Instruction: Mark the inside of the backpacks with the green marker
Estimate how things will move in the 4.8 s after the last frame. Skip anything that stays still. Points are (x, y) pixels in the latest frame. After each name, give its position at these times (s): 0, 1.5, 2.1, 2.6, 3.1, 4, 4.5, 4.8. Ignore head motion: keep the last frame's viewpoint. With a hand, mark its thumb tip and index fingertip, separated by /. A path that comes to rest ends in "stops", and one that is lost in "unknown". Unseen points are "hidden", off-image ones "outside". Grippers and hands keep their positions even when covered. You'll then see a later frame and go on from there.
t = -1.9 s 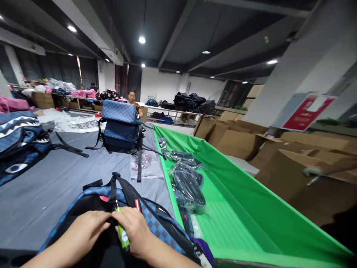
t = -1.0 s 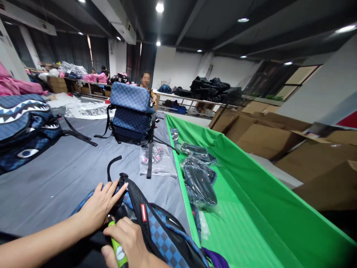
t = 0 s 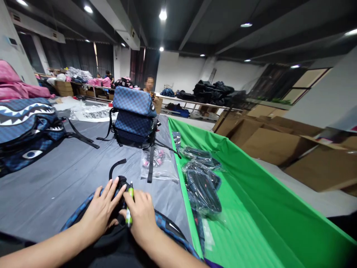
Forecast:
green marker: (129, 206) (128, 217) (120, 221) (124, 222) (121, 222) stops
blue checkered shark backpack: (123, 234) outside (108, 265) stops
left hand: (121, 222)/(124, 188) (109, 210)/(120, 185) (109, 206)/(120, 185) stops
right hand: (121, 218)/(121, 198) (121, 218)/(122, 206) (117, 228)/(111, 224) (118, 226)/(111, 225) (114, 223)/(113, 221) stops

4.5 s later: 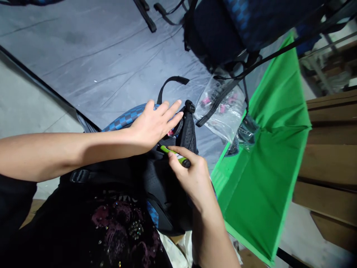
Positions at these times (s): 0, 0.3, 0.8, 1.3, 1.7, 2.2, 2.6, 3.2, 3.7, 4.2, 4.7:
green marker: (175, 156) (174, 155) (172, 156) (172, 154) (163, 150) (157, 154) (154, 153) (151, 150) (138, 139) (132, 135) (133, 135)
blue checkered shark backpack: (151, 171) (150, 172) (153, 172) (154, 173) (156, 177) (154, 178) (154, 177) (153, 174) (149, 167) (148, 166) (149, 164)
left hand: (163, 126)/(181, 115) (162, 127)/(181, 115) (161, 128)/(181, 113) (155, 135)/(180, 112) (136, 136)/(175, 108) (130, 136)/(166, 108) (128, 125)/(165, 108) (124, 125)/(158, 100) (120, 124)/(146, 92) stops
right hand: (169, 153)/(162, 148) (169, 153)/(163, 148) (170, 154)/(163, 148) (169, 153)/(162, 147) (158, 149)/(152, 141) (152, 152)/(145, 148) (149, 151)/(142, 147) (146, 149)/(139, 141) (133, 140)/(126, 133) (128, 136)/(122, 132) (130, 137)/(123, 130)

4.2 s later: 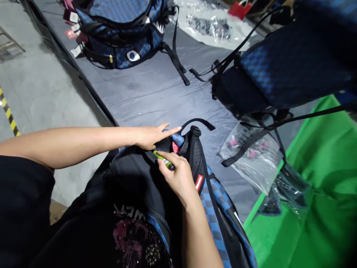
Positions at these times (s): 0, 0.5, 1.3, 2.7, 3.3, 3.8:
green marker: (164, 160) (165, 160) (167, 164) (166, 166) (169, 165) (171, 164)
blue checkered shark backpack: (173, 194) (174, 192) (173, 188) (156, 173) (159, 150) (160, 184)
left hand: (153, 147)/(180, 128) (153, 146)/(181, 128) (154, 146)/(183, 127) (159, 156)/(182, 133) (154, 155)/(184, 130) (162, 154)/(178, 135)

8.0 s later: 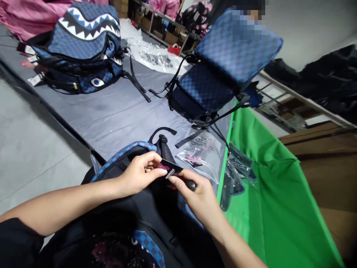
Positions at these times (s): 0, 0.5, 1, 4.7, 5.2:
green marker: (187, 182) (179, 173) (174, 167) hidden hidden
blue checkered shark backpack: (148, 201) (141, 194) (141, 188) (268, 10) (268, 10)
blue checkered shark backpack: (81, 36) (81, 36) (81, 36) (87, 10) outside
small black and pink card: (168, 169) (145, 165) hidden hidden hidden
left hand: (166, 170)/(160, 167) (127, 169)/(130, 151) (125, 167)/(122, 146) (98, 49)/(92, 41) (95, 43)/(92, 37)
right hand: (175, 175)/(172, 178) (152, 167)/(149, 171) (143, 163)/(140, 166) unknown

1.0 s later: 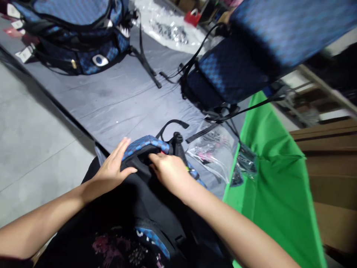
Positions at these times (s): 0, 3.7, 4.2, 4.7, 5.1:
green marker: (189, 170) hidden hidden hidden (212, 176)
blue checkered shark backpack: (151, 190) outside stops
blue checkered shark backpack: (73, 15) outside hidden (148, 154) (140, 161)
left hand: (133, 166)/(129, 142) (97, 14)/(87, 0) outside (47, 129)/(57, 139) (142, 206)/(154, 190)

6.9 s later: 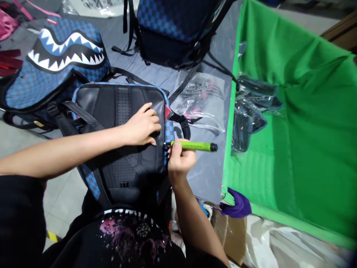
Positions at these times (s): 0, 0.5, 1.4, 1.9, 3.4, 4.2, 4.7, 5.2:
green marker: (192, 146) (179, 137) (179, 139) (178, 139) (138, 189) (144, 155) (141, 150) (134, 148)
blue checkered shark backpack: (123, 141) (120, 133) (122, 130) (122, 130) (140, 180) (131, 174) (132, 170) (131, 169)
left hand: (156, 141)/(154, 132) (158, 140)/(154, 139) (158, 140)/(154, 138) (157, 139)/(154, 138) (131, 142)/(134, 106) (131, 144)/(143, 112) (128, 137)/(136, 108) (129, 138)/(136, 109)
right hand: (174, 143)/(172, 143) (162, 136)/(163, 140) (162, 136)/(162, 142) (162, 136)/(162, 143) (124, 183)/(120, 171) (136, 157)/(135, 153) (134, 153)/(130, 149) (130, 152)/(125, 146)

